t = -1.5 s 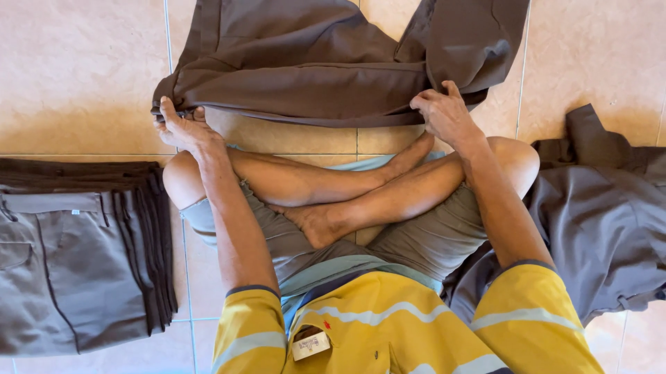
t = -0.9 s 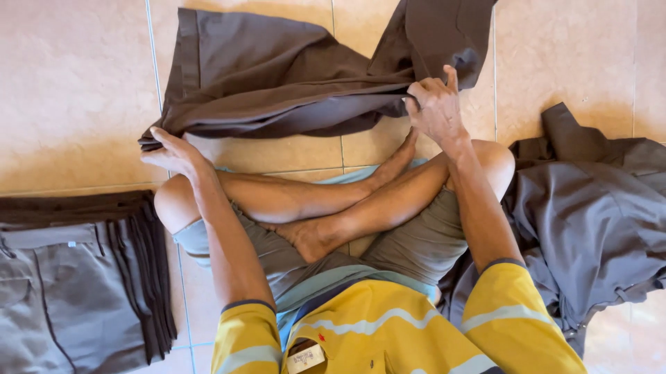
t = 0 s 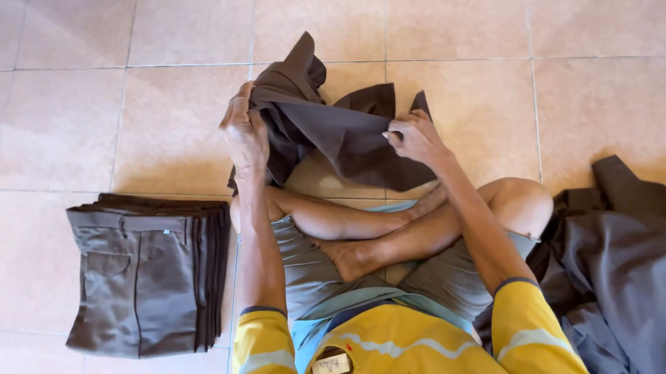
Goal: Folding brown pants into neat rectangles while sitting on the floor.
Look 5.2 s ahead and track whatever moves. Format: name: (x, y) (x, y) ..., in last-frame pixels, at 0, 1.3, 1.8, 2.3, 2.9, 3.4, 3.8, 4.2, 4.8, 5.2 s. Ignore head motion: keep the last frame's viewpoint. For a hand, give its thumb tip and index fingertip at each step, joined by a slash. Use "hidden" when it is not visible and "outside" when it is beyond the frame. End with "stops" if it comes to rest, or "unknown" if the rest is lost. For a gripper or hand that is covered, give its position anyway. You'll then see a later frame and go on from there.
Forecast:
brown pants: (323, 123) (314, 102) (320, 106) (332, 89) (359, 105) (356, 109) (357, 108) (356, 115) (349, 106) (351, 79)
left hand: (249, 111)/(255, 81) (232, 141)/(224, 121) (263, 144)/(265, 123) (252, 99)/(261, 71) (269, 135)/(278, 120) (273, 142)/(281, 129) (269, 141)/(277, 131) (266, 138)/(272, 127) (259, 129)/(262, 121) (240, 120)/(231, 102)
right hand: (389, 138)/(393, 139) (367, 145)/(371, 131) (473, 110)/(472, 98) (530, 61)/(526, 42) (453, 152)/(460, 140) (404, 154)/(405, 144) (431, 133)/(427, 125) (421, 175)/(426, 165) (464, 110)/(458, 106) (483, 103)/(477, 87)

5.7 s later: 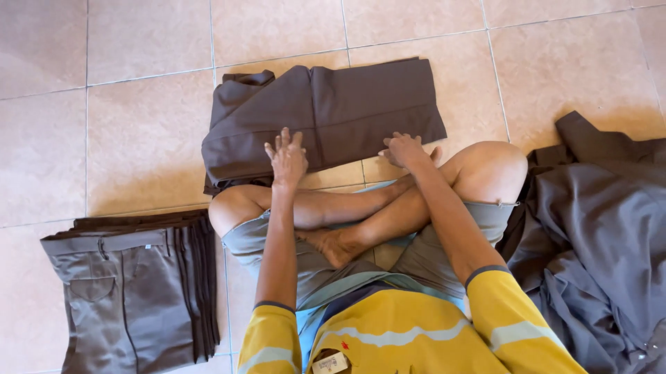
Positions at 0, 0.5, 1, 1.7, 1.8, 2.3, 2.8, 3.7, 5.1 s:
brown pants: (317, 119) (308, 119) (305, 124) (309, 125) (304, 123) (304, 117) (299, 117) (286, 120) (316, 124)
left hand: (298, 155)/(295, 142) (268, 143)/(262, 136) (249, 138)/(245, 137) (291, 143)/(279, 121) (284, 142)/(270, 121) (307, 161)/(303, 140) (314, 163)/(305, 138) (320, 166)/(313, 140) (293, 116)/(286, 110)
right hand: (390, 156)/(386, 145) (416, 113)/(431, 108) (413, 112)/(421, 114) (429, 112)/(432, 115) (421, 115)/(425, 119) (429, 112)/(432, 115) (395, 115)/(396, 96) (379, 104)/(383, 102) (419, 122)/(426, 105)

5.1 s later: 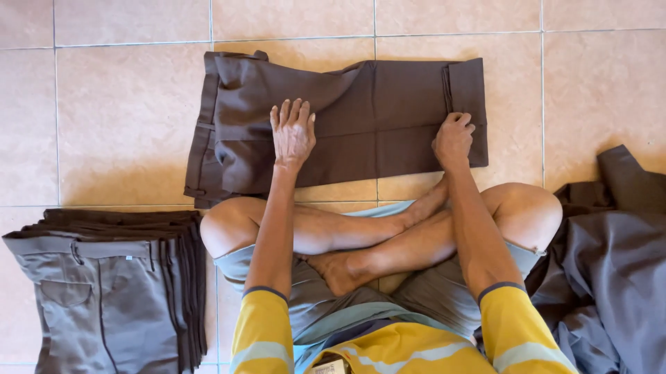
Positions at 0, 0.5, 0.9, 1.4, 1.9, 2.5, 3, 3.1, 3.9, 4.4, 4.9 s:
brown pants: (335, 123) (338, 118) (316, 120) (299, 119) (312, 127) (326, 126) (320, 117) (319, 113) (322, 117) (314, 116) (333, 121)
left hand: (311, 114)/(304, 104) (349, 125)/(342, 104) (334, 132)/(333, 126) (334, 153)/(318, 148) (341, 149)/(329, 140) (309, 149)/(303, 143) (305, 152)/(283, 123) (299, 144)/(283, 123) (334, 133)/(326, 127) (320, 131)/(310, 123) (362, 167)/(349, 144)
right hand: (448, 133)/(460, 116) (456, 131)/(464, 113) (411, 118)/(408, 101) (412, 133)/(418, 131) (449, 131)/(447, 138) (457, 124)/(476, 119) (388, 154)/(411, 127) (384, 154)/(410, 126) (450, 116)/(469, 115) (440, 119)/(458, 124) (484, 107)/(488, 116)

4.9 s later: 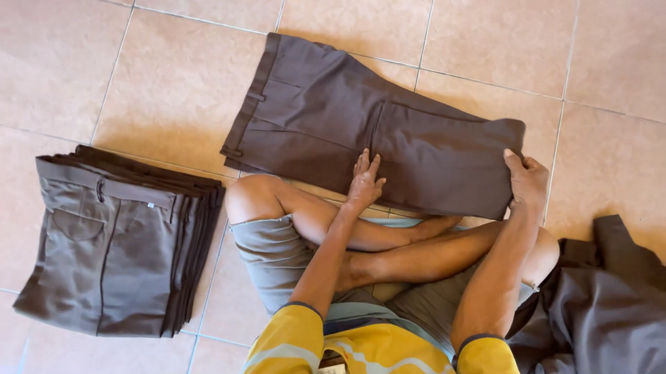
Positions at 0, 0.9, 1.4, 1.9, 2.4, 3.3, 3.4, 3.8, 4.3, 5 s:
brown pants: (369, 133) (331, 113) (338, 119) (335, 122) (334, 122) (333, 123) (334, 121) (335, 122) (337, 118) (347, 125)
left hand: (382, 182)/(377, 157) (354, 180)/(361, 175) (379, 186)/(351, 164) (378, 174)/(339, 162) (377, 176)/(338, 163) (379, 175)/(340, 163) (382, 177)/(341, 163) (385, 176)/(340, 162) (390, 176)/(346, 158) (374, 167)/(352, 153)
right hand: (508, 153)/(510, 162) (376, 156)/(385, 165) (382, 174)/(388, 177) (411, 123)/(413, 116) (407, 117)/(406, 109) (414, 122)/(416, 115) (417, 120)/(416, 114) (431, 98)/(426, 98) (438, 79)/(436, 75) (401, 162)/(406, 168)

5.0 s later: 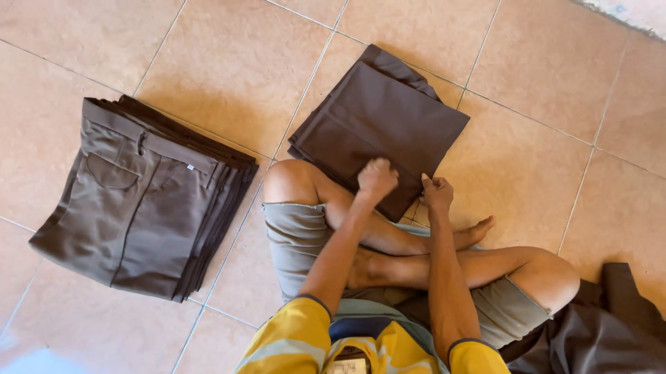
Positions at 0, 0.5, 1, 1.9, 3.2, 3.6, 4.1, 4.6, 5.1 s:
brown pants: (377, 130) (412, 132) (408, 136) (420, 66) (414, 120) (425, 128) (443, 141) (432, 131) (426, 126)
left hand: (396, 176)/(376, 158) (356, 139)/(328, 129) (361, 142)/(341, 133) (419, 57)/(448, 37) (366, 175)/(369, 170) (344, 169)/(340, 163) (369, 190)/(371, 191) (401, 144)/(397, 107) (386, 109)/(375, 76)
right hand: (423, 176)/(427, 183) (452, 189)/(462, 193) (437, 198)/(452, 194) (424, 200)/(431, 205) (436, 189)/(443, 193) (468, 190)/(482, 190) (410, 184)/(431, 166) (368, 190)/(390, 165) (362, 186)/(384, 162)

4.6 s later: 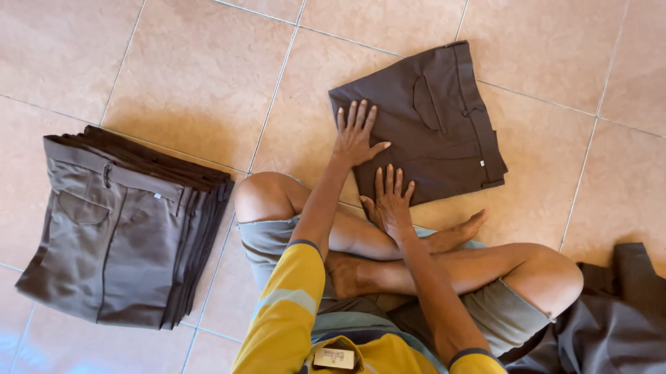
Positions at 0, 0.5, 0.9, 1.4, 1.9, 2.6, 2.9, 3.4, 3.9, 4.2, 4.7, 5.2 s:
brown pants: (418, 127) (413, 122) (415, 124) (388, 131) (393, 130) (393, 128) (393, 130) (401, 134) (401, 130) stops
left hand: (389, 145)/(378, 108) (369, 110)/(352, 77) (358, 132)/(331, 107) (317, 144)/(298, 123) (384, 171)/(362, 143) (388, 166)/(353, 138) (390, 167)/(355, 138) (385, 150)/(351, 119) (376, 141)/(337, 117) (367, 133)/(334, 115) (337, 134)/(320, 135) (341, 138)/(322, 137)
right hand: (361, 198)/(380, 169) (355, 194)/(374, 166) (358, 195)/(374, 168) (402, 205)/(398, 199) (441, 178)/(450, 183) (409, 173)/(433, 154) (429, 167)/(452, 154) (448, 163)/(480, 155) (428, 156)/(448, 137) (445, 152)/(469, 137) (447, 155)/(461, 159) (444, 155)/(465, 157)

